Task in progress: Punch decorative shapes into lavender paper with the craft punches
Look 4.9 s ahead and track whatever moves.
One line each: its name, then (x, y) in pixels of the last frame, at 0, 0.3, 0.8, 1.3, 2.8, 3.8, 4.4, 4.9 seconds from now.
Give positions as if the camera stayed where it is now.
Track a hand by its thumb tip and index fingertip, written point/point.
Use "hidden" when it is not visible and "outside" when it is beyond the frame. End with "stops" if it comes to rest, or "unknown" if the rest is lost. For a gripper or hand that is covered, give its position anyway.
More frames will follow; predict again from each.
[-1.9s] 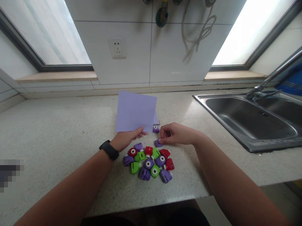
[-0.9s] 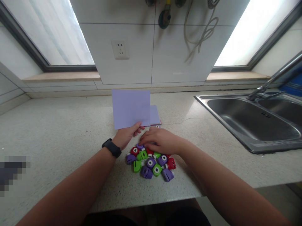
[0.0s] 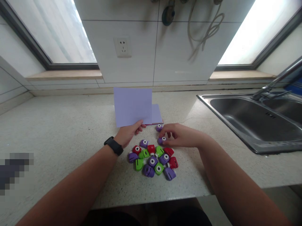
lavender paper sheet: (133, 107) (133, 107) (133, 106) (133, 106) (133, 105) (128, 105) (134, 127) (132, 131)
green craft punch: (139, 164) (139, 164) (139, 164) (139, 164) (140, 164) (136, 170) (135, 174) (135, 174)
left hand: (143, 120)/(144, 127) (143, 120)/(144, 127) (143, 120)/(144, 127) (143, 120)/(144, 127) (142, 120)/(144, 127) (138, 120)/(140, 126) (120, 136)/(119, 142) (129, 167)/(134, 159)
right hand: (164, 143)/(160, 140) (166, 144)/(158, 139) (154, 150)/(151, 150) (154, 148)/(146, 148) (142, 169)/(144, 159) (139, 179)/(137, 169) (185, 158)/(177, 155) (177, 158)/(168, 150)

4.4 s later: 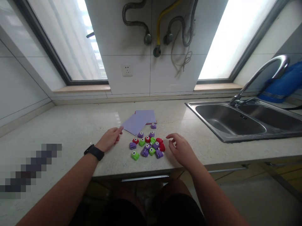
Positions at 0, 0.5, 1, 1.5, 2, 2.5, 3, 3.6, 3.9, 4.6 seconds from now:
left hand: (125, 129)/(124, 135) (131, 150)/(134, 145) (130, 149)/(134, 144) (131, 150)/(133, 142) (132, 153)/(138, 145) (138, 155)/(142, 149) (141, 157)/(146, 150) (139, 155)/(139, 146) (137, 154)/(139, 145) (137, 153)/(135, 138)
right hand: (169, 142)/(164, 140) (165, 144)/(158, 139) (166, 144)/(163, 137) (164, 141)/(162, 134) (164, 152)/(158, 147) (165, 153)/(160, 148) (165, 150)/(159, 147) (165, 140)/(160, 139) (155, 139)/(149, 140) (162, 137)/(158, 136)

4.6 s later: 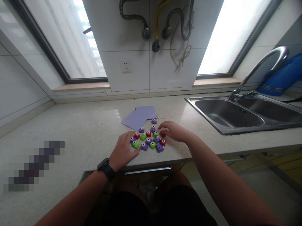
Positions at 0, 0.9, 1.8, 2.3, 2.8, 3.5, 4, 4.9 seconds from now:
lavender paper sheet: (134, 120) (134, 120) (134, 120) (138, 120) (139, 117) (136, 110) (131, 104) (131, 102)
purple craft punch: (142, 130) (143, 131) (142, 129) (142, 129) (143, 128) (146, 120) (150, 111) (146, 114)
red craft punch: (163, 133) (157, 133) stops
left hand: (139, 147)/(137, 133) (148, 151)/(144, 128) (129, 123)/(120, 117) (136, 122)/(130, 113) (134, 115)/(134, 113) (139, 119)/(136, 113) (135, 114)/(130, 107) (136, 113)/(131, 106)
right hand: (163, 131)/(159, 131) (156, 154)/(157, 127) (162, 122)/(159, 122) (147, 120)/(145, 120) (145, 128)/(144, 128) (148, 122)/(149, 120) (150, 112)/(150, 107) (146, 113)/(145, 114)

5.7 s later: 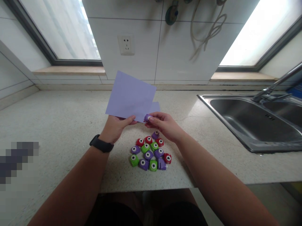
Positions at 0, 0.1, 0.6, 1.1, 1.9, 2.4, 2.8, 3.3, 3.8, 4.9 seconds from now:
left hand: (137, 117)/(131, 105) (137, 117)/(132, 105) (137, 118)/(133, 106) (137, 118)/(132, 105) (138, 118)/(133, 106) (138, 118)/(134, 107) (139, 118)/(135, 108) (139, 118)/(135, 108) (139, 118)/(135, 108) (139, 118)/(135, 110)

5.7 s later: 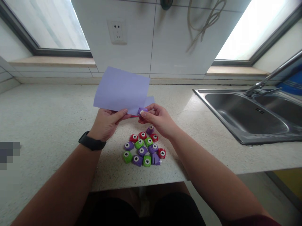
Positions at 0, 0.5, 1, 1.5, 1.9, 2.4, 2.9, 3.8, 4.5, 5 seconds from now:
lavender paper sheet: (122, 91) (121, 93) (119, 85) (125, 142) (132, 138) (133, 138) (134, 139) (135, 141) stops
left hand: (130, 110)/(125, 99) (130, 111)/(125, 99) (130, 114)/(128, 111) unknown
right hand: (140, 113)/(146, 112) (141, 112)/(142, 111) (141, 116)/(143, 104) (146, 111)/(143, 107) (143, 113)/(144, 104) (144, 111)/(143, 110) (142, 111)/(142, 109) (143, 110)/(144, 111) stops

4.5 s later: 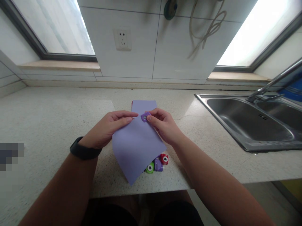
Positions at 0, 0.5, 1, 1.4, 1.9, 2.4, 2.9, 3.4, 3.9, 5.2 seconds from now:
lavender paper sheet: (137, 146) (137, 146) (133, 152) (130, 151) (129, 151) (129, 151) (129, 151) (127, 152) (127, 152) (132, 145)
purple craft punch: (145, 117) (145, 117) (142, 123) (143, 125) (143, 126) (143, 125) (141, 123) (140, 124) (140, 126) (146, 120)
left hand: (135, 120)/(137, 116) (135, 120)/(138, 116) (136, 123)/(137, 117) (136, 123)/(137, 118) (136, 123)/(138, 118) (136, 123)/(138, 118) (140, 127)/(139, 119) (139, 127)/(140, 120) (137, 127)/(139, 120) (141, 115)/(144, 112)
right hand: (146, 116)/(147, 116) (145, 117)/(147, 118) (141, 124)/(142, 118) (139, 129)/(140, 123) (139, 130)/(142, 126) (139, 129)/(142, 125) (139, 131)/(141, 120) (138, 133)/(140, 123) (137, 131)/(140, 125) (144, 123)/(144, 119)

